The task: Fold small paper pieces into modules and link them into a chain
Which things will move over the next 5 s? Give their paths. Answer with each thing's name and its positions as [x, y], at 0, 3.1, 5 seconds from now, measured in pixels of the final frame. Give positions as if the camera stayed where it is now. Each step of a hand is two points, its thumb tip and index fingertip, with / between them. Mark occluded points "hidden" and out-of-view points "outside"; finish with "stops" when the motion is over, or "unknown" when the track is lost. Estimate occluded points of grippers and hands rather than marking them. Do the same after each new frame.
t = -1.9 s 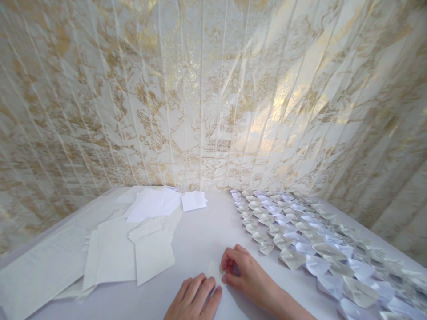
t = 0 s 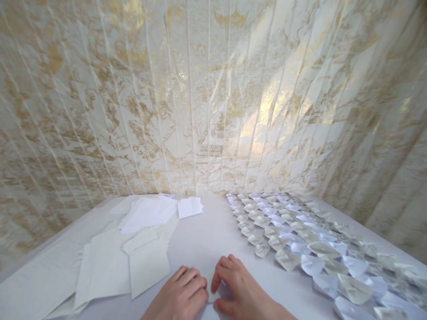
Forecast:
left hand: [207, 297]/[205, 306] [204, 288]/[207, 294] unknown
right hand: [221, 302]/[213, 294] [235, 289]/[213, 292] [217, 292]/[212, 292]

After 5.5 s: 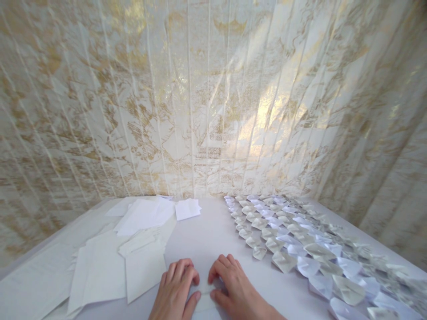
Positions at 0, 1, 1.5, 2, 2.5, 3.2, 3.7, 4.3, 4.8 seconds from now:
small off-white folded paper: [206, 297] [207, 285] [210, 283] [209, 281] [209, 282] [214, 280] [208, 282] [208, 281] [215, 259]
left hand: [194, 290]/[198, 287] [194, 300]/[202, 281] [201, 288]/[201, 295] [200, 283]/[201, 291] [197, 284]/[203, 283] [197, 285]/[205, 282] [201, 283]/[206, 285] [201, 280]/[203, 289] [213, 268]/[208, 256]
right hand: [220, 295]/[210, 287] [219, 287]/[214, 290] [219, 283]/[216, 290] [217, 283]/[216, 285] [226, 284]/[213, 280] [233, 283]/[217, 272] [221, 285]/[209, 285] [215, 283]/[207, 284] [219, 266]/[219, 272]

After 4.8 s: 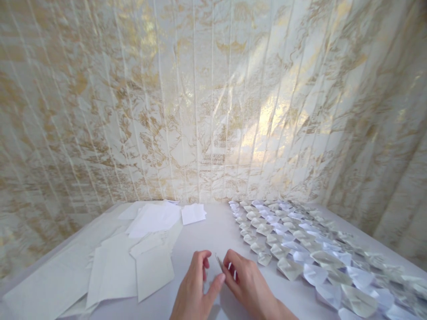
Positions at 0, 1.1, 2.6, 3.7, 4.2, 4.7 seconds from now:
small off-white folded paper: [220, 264] [218, 283] [219, 285] [220, 275] [224, 279] [221, 286]
left hand: [218, 273]/[214, 261] [222, 288]/[218, 276] [222, 281]/[212, 293] [218, 272]/[215, 289] [216, 272]/[219, 275] [220, 280]/[218, 275]
right hand: [224, 271]/[224, 277] [226, 285]/[210, 278] [218, 273]/[220, 284] [216, 282]/[221, 280] [230, 279]/[226, 283] [232, 284]/[218, 284]

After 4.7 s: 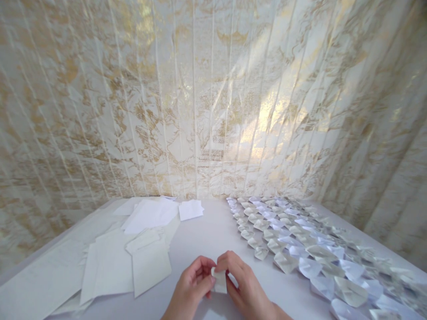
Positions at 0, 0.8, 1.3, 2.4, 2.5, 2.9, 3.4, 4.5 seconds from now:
small off-white folded paper: [219, 280] [213, 279] [213, 280] [217, 264] [216, 264] [214, 261] [215, 265] [217, 276]
left hand: [218, 273]/[216, 269] [214, 270]/[209, 273] [214, 270]/[210, 274] [212, 263]/[207, 279] [212, 262]/[207, 279] [210, 264]/[211, 258] [213, 269]/[212, 265] [214, 268]/[210, 268]
right hand: [229, 277]/[216, 278] [216, 271]/[216, 276] [215, 270]/[214, 277] [221, 260]/[225, 273] [222, 259]/[226, 273] [222, 262]/[218, 261] [221, 261]/[221, 267] [219, 263]/[220, 260]

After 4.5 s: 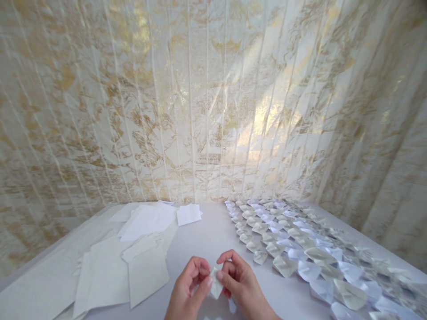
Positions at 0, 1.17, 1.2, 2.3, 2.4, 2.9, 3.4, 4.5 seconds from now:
small off-white folded paper: [216, 283] [220, 272] [222, 276] [213, 280] [213, 280] [213, 282] [217, 273] [211, 273]
left hand: [212, 274]/[208, 274] [218, 276]/[217, 295] [219, 277]/[217, 297] [216, 275]/[212, 296] [215, 273]/[212, 297] [218, 278]/[211, 299] [219, 278]/[214, 289] [214, 271]/[212, 284]
right hand: [217, 269]/[219, 265] [223, 273]/[229, 281] [222, 277]/[226, 283] [216, 276]/[222, 285] [216, 273]/[223, 282] [213, 276]/[221, 274] [218, 268]/[219, 267] [213, 276]/[214, 275]

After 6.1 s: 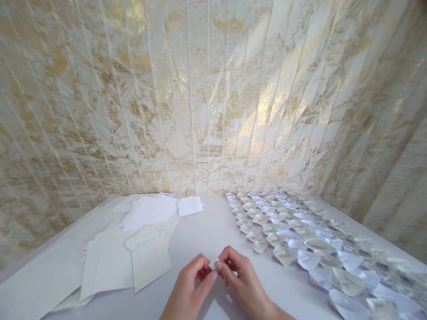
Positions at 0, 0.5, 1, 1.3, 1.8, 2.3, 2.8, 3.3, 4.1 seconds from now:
small off-white folded paper: [214, 265] [216, 272] [214, 264] [216, 269] [214, 270] [213, 269] [218, 262] [211, 273] [214, 264]
left hand: [219, 267]/[212, 280] [220, 275]/[213, 290] [216, 269]/[209, 282] [213, 275]/[216, 271] [211, 262]/[209, 267] [210, 261]/[205, 268] [216, 262]/[219, 273] [213, 265]/[208, 280] [214, 268]/[210, 277]
right hand: [215, 260]/[219, 272] [213, 264]/[221, 276] [215, 260]/[221, 271] [216, 258]/[220, 268] [213, 265]/[218, 271] [215, 265]/[219, 257] [221, 266]/[221, 270] [211, 273]/[215, 279] [218, 258]/[219, 262]

